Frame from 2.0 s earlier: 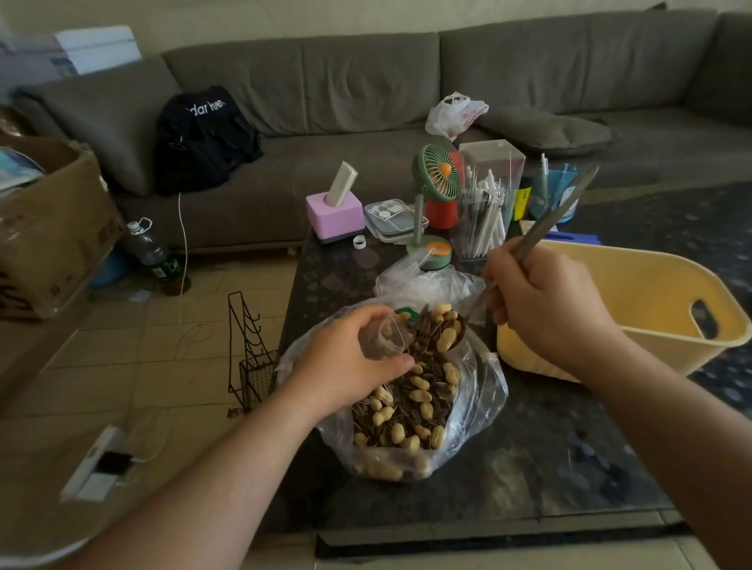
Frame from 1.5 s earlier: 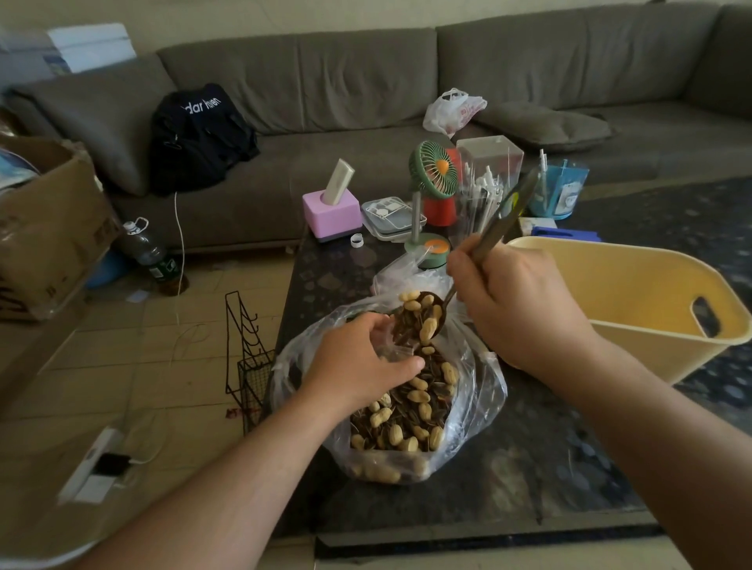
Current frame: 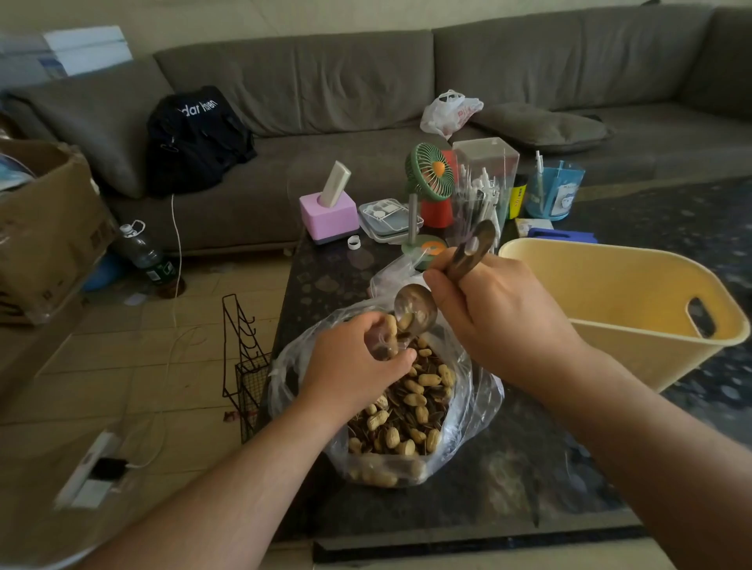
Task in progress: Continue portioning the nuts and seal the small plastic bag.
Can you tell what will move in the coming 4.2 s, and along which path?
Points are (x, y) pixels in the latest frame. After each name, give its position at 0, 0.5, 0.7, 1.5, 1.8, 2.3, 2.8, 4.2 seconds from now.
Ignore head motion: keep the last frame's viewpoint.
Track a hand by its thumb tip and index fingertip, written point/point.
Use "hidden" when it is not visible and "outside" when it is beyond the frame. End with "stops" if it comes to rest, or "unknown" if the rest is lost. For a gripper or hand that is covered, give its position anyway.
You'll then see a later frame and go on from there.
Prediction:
long metal ladle: (447, 275) (465, 258) (490, 240) (410, 341) (430, 332) (480, 265) (455, 265) (451, 285)
small clear zip bag: (384, 341) (383, 335) (367, 324) (348, 320) (346, 322) (362, 333) (383, 340) (381, 336)
left hand: (414, 351)/(397, 326) (409, 342)/(395, 311) (398, 320)/(386, 298) (367, 311)/(357, 290) (355, 303)/(352, 291) (386, 344)/(376, 311) (411, 351)/(391, 308) (403, 340)/(385, 305)
right hand: (433, 268)/(439, 287) (449, 249)/(444, 262) (476, 229)/(468, 253) (402, 339)/(396, 342) (417, 321)/(414, 350) (468, 251)/(460, 281) (436, 265)/(438, 279) (441, 277)/(439, 291)

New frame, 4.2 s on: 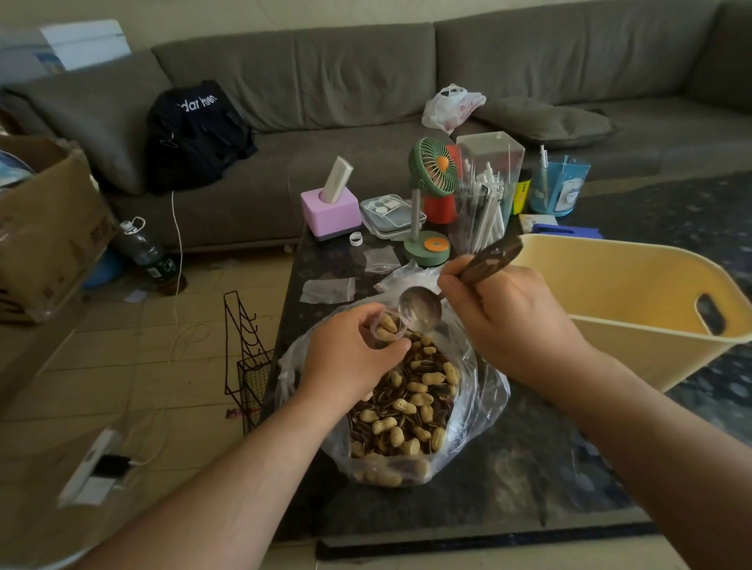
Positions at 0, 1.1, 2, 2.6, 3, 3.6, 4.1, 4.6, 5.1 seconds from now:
long metal ladle: (458, 282) (457, 410) stops
small clear zip bag: (385, 334) (395, 344) (401, 332) (401, 327) (395, 326) (401, 327) (404, 325) (402, 327) (402, 331)
left hand: (407, 338)/(389, 303) (388, 330)/(396, 324) (390, 306)/(395, 303) (379, 300)/(390, 300) (370, 299)/(381, 299) (381, 302)/(392, 301) (386, 303)/(394, 299) stops
right hand: (447, 274)/(445, 288) (416, 347)/(414, 335) (429, 323)/(432, 310) (422, 305)/(428, 309) (417, 306)/(422, 312) (417, 304)/(420, 309) (424, 301)/(425, 303) (418, 307)/(420, 311) (410, 313)/(413, 306)

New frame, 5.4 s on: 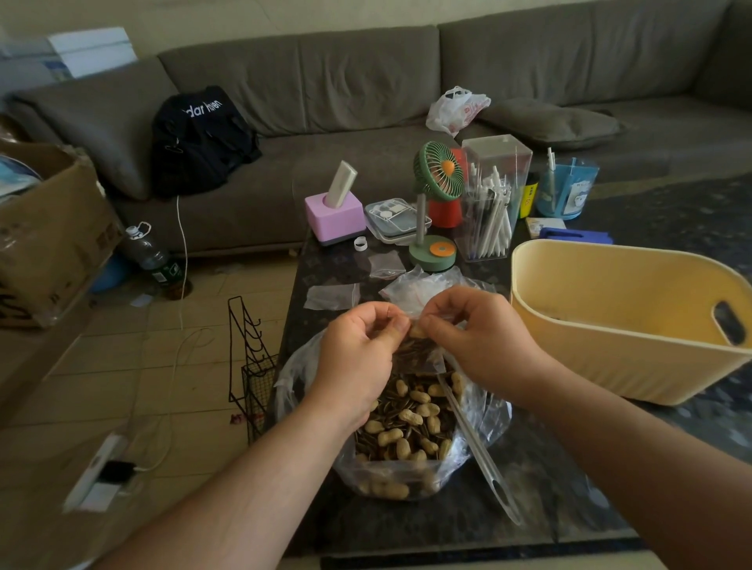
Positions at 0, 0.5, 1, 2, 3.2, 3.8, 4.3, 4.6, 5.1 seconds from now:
small clear zip bag: (414, 344) (416, 336) (416, 344) (417, 343) (424, 346) (410, 317) (416, 325) (400, 334) (411, 325)
left hand: (402, 318)/(408, 313) (401, 311)/(408, 307) (399, 311)/(408, 310) (406, 315)/(413, 312) (413, 319)/(424, 321) (399, 310)/(398, 295) (414, 315)/(412, 298) (408, 314)/(402, 296) (401, 310)/(410, 304)
right hand: (420, 319)/(422, 321) (430, 309)/(431, 317) (424, 314)/(425, 319) (420, 319)/(418, 319) (424, 319)/(426, 327) (435, 330)/(429, 297) (412, 333)/(417, 321) (417, 332)/(411, 326) (424, 332)/(417, 320)

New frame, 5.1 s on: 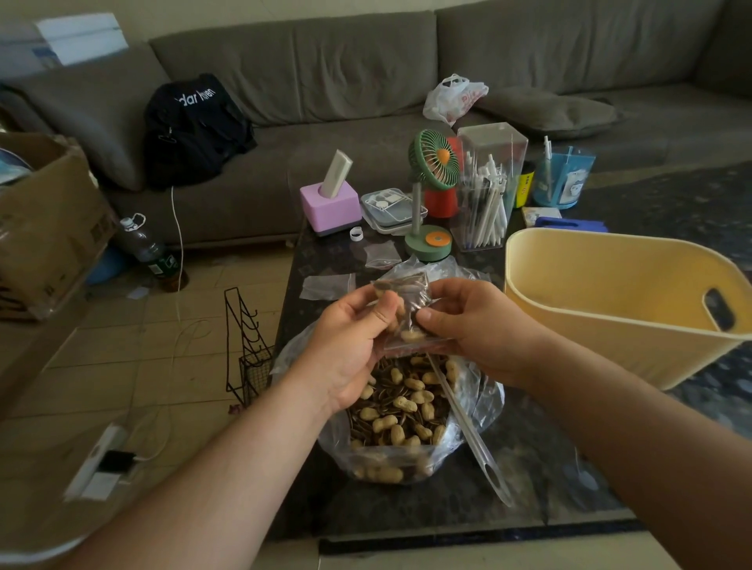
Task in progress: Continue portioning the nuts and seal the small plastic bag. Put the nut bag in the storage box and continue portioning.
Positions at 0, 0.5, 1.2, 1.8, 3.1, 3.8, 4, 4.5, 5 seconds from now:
small clear zip bag: (405, 313) (410, 319) (412, 312) (406, 308) (418, 319) (596, 291) (592, 319) (598, 359) (600, 360)
yellow plastic storage box: (626, 306) (626, 306) (626, 306) (626, 306) (626, 306) (632, 310) (639, 314) (647, 317) (643, 310)
left hand: (395, 298)/(404, 293) (387, 296)/(401, 293) (408, 315)/(405, 293) (402, 291)/(407, 297) (404, 283)/(426, 296) (508, 291)/(525, 265) (507, 311)/(523, 263) (515, 312)/(534, 268) (517, 308)/(520, 263)
right hand: (418, 320)/(411, 308) (421, 284)/(414, 299) (415, 294)/(406, 309) (418, 289)/(408, 297) (423, 305)/(422, 303) (592, 278)/(589, 269) (594, 309)/(586, 298) (600, 349)/(586, 328) (608, 344)/(565, 341)

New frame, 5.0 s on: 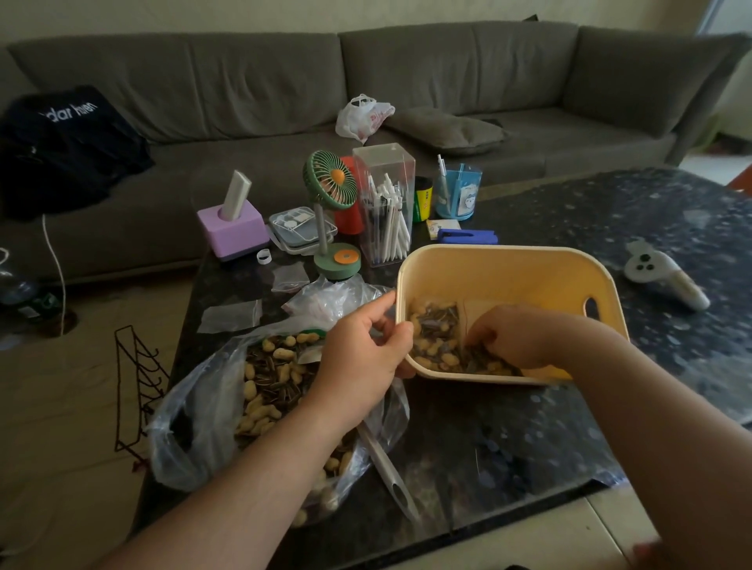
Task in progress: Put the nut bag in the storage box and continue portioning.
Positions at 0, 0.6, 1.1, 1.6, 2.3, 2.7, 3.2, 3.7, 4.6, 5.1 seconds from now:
long metal ladle: (364, 434) (364, 434) (364, 434) (364, 434) (364, 434) (364, 434) (364, 434) (364, 434) (361, 426) (351, 376)
small clear zip bag: (230, 316) (230, 316) (235, 321) (290, 295) (309, 339) (308, 343) (312, 350) (310, 352) (254, 339) (270, 353)
left hand: (408, 323)/(407, 279) (329, 262)/(333, 238) (235, 329)/(245, 322) (282, 311)/(286, 294) (309, 327)/(315, 335) (308, 339)/(298, 353) (343, 373)/(318, 309) (337, 379)/(315, 303) (269, 333)/(279, 327) (273, 352)/(291, 348)
right hand: (496, 346)/(462, 347) (409, 276)/(406, 277) (322, 337)/(316, 339) (302, 293)/(299, 293) (316, 334)/(293, 332) (313, 335)/(312, 331) (321, 336)/(324, 335) (326, 340)/(325, 332) (393, 425)/(338, 430) (347, 380)/(318, 362)

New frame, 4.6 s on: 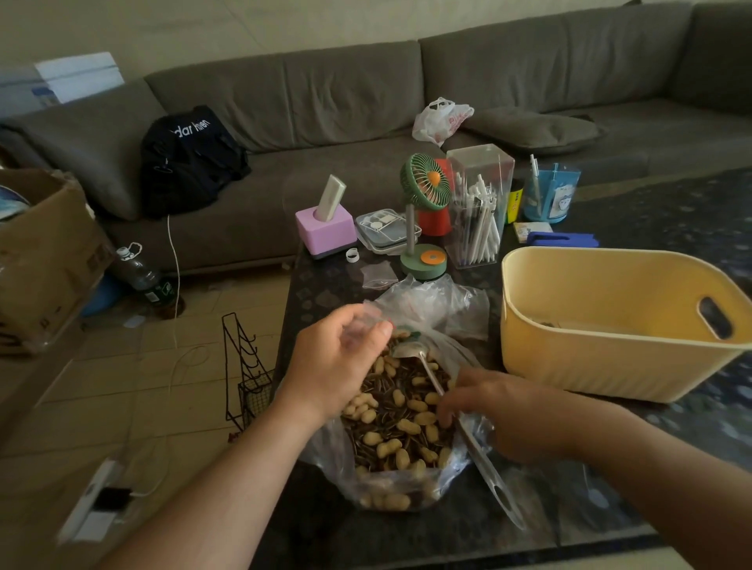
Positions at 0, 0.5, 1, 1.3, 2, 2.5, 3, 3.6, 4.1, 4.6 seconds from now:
long metal ladle: (459, 423) (456, 373) (471, 303) (458, 333) (447, 336) (440, 346) (469, 311) (502, 273) (489, 280) (490, 281)
small clear zip bag: (367, 329) (378, 344) (357, 346) (359, 362) (352, 364) (360, 365) (361, 339) (383, 357) (394, 367) (396, 367)
left hand: (386, 323)/(386, 319) (383, 343)/(397, 340) (375, 338)/(371, 341) (379, 346)/(372, 353) (373, 345)/(362, 349) (380, 347)/(381, 352) (387, 340)/(379, 314) (423, 366)/(396, 336) (425, 385)/(401, 342) (428, 382)/(402, 335)
right hand: (493, 427)/(438, 424) (451, 376)/(423, 356) (459, 298)/(459, 311) (438, 332)/(450, 353) (428, 341)/(434, 351) (430, 339)/(423, 349) (455, 305)/(447, 321) (487, 265)/(480, 283) (477, 272)/(471, 290) (476, 273)/(472, 290)

